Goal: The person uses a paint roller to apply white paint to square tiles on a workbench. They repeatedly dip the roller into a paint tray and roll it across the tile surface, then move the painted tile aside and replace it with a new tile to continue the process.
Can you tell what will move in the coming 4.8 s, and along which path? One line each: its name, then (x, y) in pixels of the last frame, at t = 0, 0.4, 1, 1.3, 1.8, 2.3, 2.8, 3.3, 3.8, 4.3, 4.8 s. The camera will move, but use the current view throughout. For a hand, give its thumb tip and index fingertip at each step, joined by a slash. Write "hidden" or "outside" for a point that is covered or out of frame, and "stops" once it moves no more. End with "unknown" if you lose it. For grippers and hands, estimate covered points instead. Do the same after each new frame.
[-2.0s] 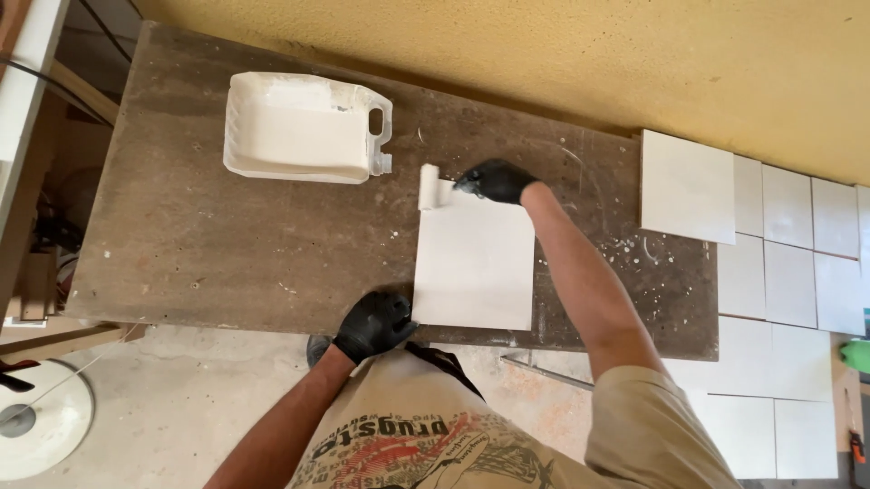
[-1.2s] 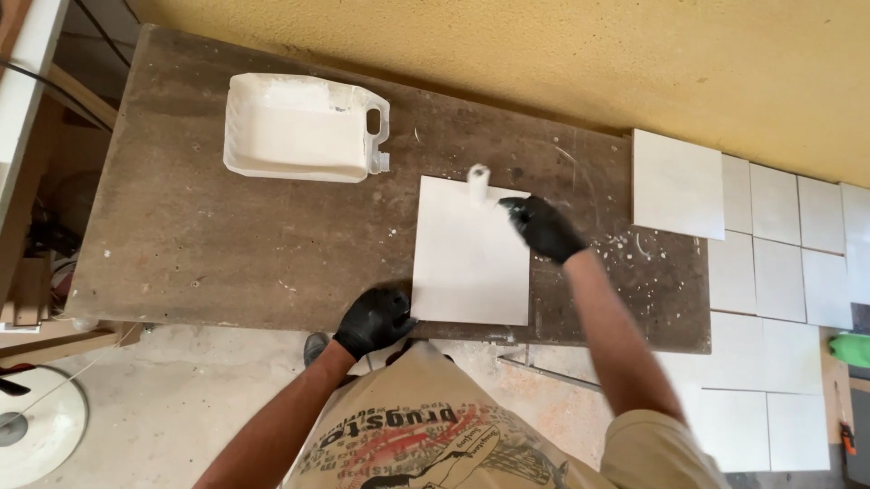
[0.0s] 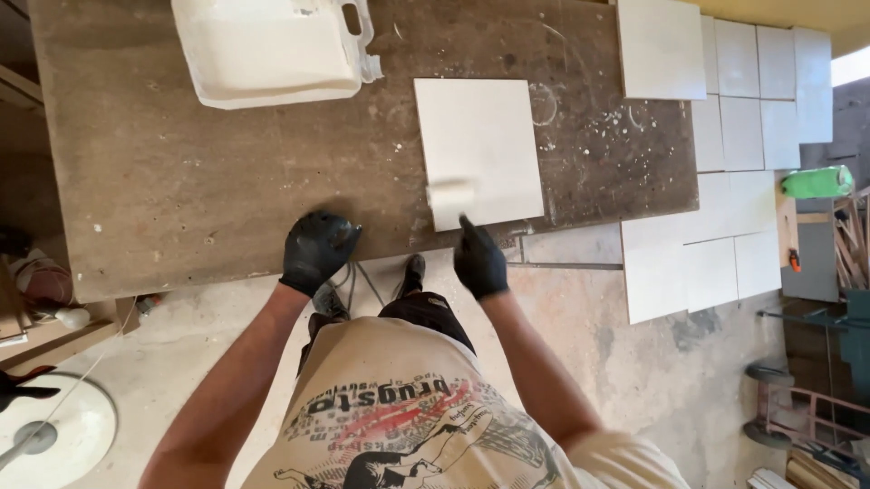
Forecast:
small white paint roller: (450, 194) (469, 225) (459, 225) (459, 221) (492, 209) (532, 201) (476, 112) (464, 94) (473, 125) (502, 146) (516, 182)
left hand: (362, 228)/(345, 228) (358, 227)/(344, 227) (357, 224)/(341, 224) (353, 223)/(341, 225) (352, 213)/(342, 221) (407, 202)/(401, 200) (417, 207)/(422, 191) (414, 202)/(417, 191) stops
right hand: (463, 238)/(459, 217) (485, 271)/(479, 248) (477, 268)/(470, 248) (486, 257)/(476, 242) (530, 218)/(516, 209) (573, 219)/(560, 203) (485, 164)/(484, 143) (470, 144)/(472, 123) (480, 168)/(480, 149) (509, 188)/(507, 170) (517, 219)/(517, 203)

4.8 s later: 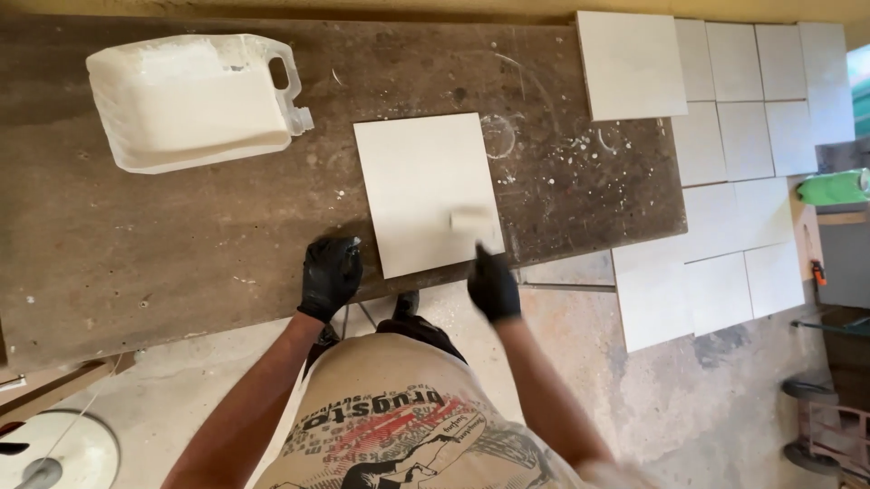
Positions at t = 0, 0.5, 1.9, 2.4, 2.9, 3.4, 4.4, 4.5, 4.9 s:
small white paint roller: (472, 220) (485, 241) (492, 224) (519, 259) (499, 237) (480, 246) (405, 245) (456, 232) (379, 220)
left hand: (357, 250)/(358, 238) (356, 251)/(355, 239) (357, 251)/(355, 244) (356, 251)/(356, 243) (337, 241)/(336, 232) stops
right hand: (474, 259)/(475, 241) (491, 278)/(490, 256) (498, 278)/(499, 254) (531, 305)/(532, 297) (549, 243)/(539, 234) (521, 244)/(510, 239) (445, 243)/(434, 241) (495, 236)/(484, 232) (428, 218)/(420, 212)

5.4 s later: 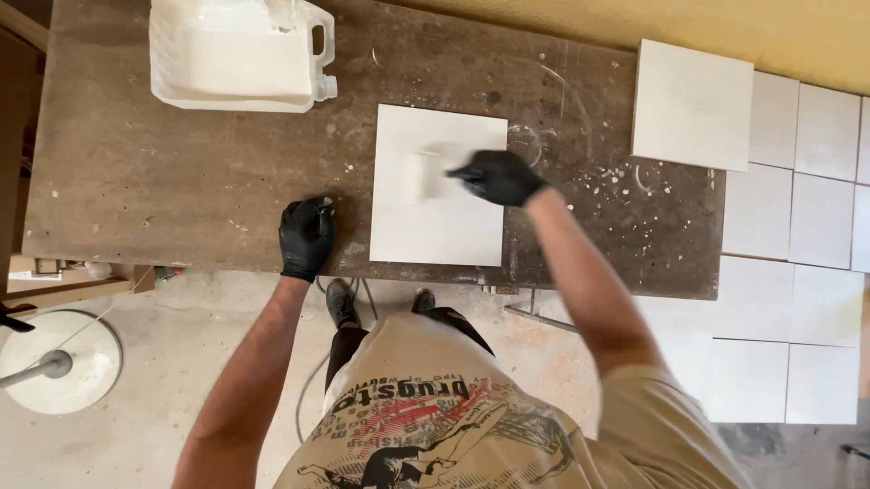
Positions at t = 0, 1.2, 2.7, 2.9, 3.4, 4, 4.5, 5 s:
small white paint roller: (421, 177) (391, 110) (389, 182) (386, 251) (377, 233) (386, 103) (384, 269) (389, 276)
left hand: (324, 208)/(326, 205) (323, 208)/(326, 199) (308, 209)/(317, 203) (313, 211)/(321, 202) (306, 209)/(317, 201) (300, 210)/(309, 208) (306, 211)/(316, 205) (347, 209)/(355, 182)
right hand: (460, 185)/(461, 185) (441, 118)/(435, 108) (392, 233)/(395, 205) (388, 305)/(389, 277) (382, 284)/(381, 257) (394, 144)/(399, 124) (386, 326)/(388, 298) (396, 334)/(397, 305)

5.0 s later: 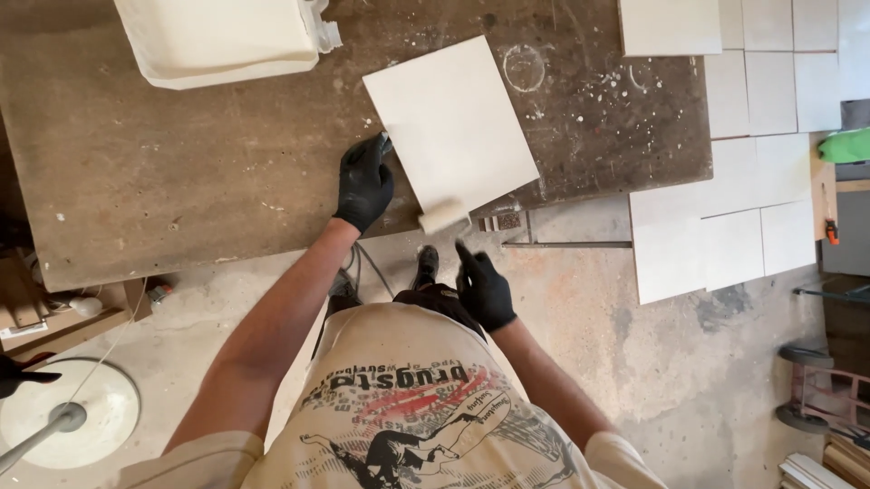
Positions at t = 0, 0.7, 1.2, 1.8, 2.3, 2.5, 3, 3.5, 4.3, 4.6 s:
small white paint roller: (442, 216) (461, 198) (393, 53) (486, 192) (419, 52) (458, 126) (493, 164) (461, 80) (459, 55) (493, 129)
right hand: (463, 268)/(457, 241) (480, 243)/(472, 218) (422, 98)/(413, 75) (512, 240)/(502, 218) (446, 103)/(439, 77) (481, 175)/(473, 147) (514, 211)/(506, 186) (484, 127)/(477, 101) (483, 103)/(477, 79) (516, 174)/(507, 150)

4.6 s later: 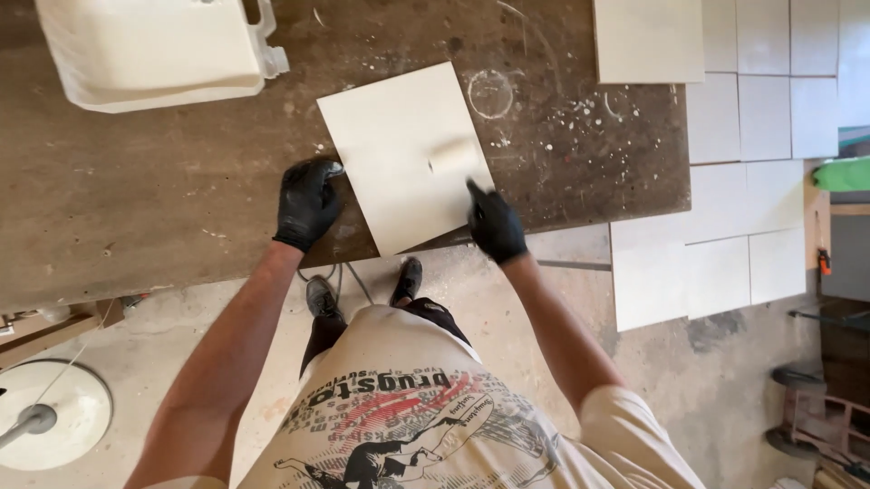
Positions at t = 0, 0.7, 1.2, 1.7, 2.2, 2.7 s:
small white paint roller: (453, 158) (439, 82) (485, 172) (516, 152) (480, 71) (679, 131)
white square tile: (411, 156) (411, 156) (411, 156) (413, 160) (405, 158) (552, 171)
left hand: (332, 181)/(342, 164) (333, 184)/(341, 164) (331, 184)/(340, 164) (331, 183)/(339, 165) (336, 161)/(334, 159) (514, 151)/(516, 140)
right hand: (475, 204)/(466, 180) (460, 130)/(457, 105) (506, 218)/(499, 196) (522, 201)/(533, 183) (486, 138)/(486, 117) (648, 180)/(644, 168)

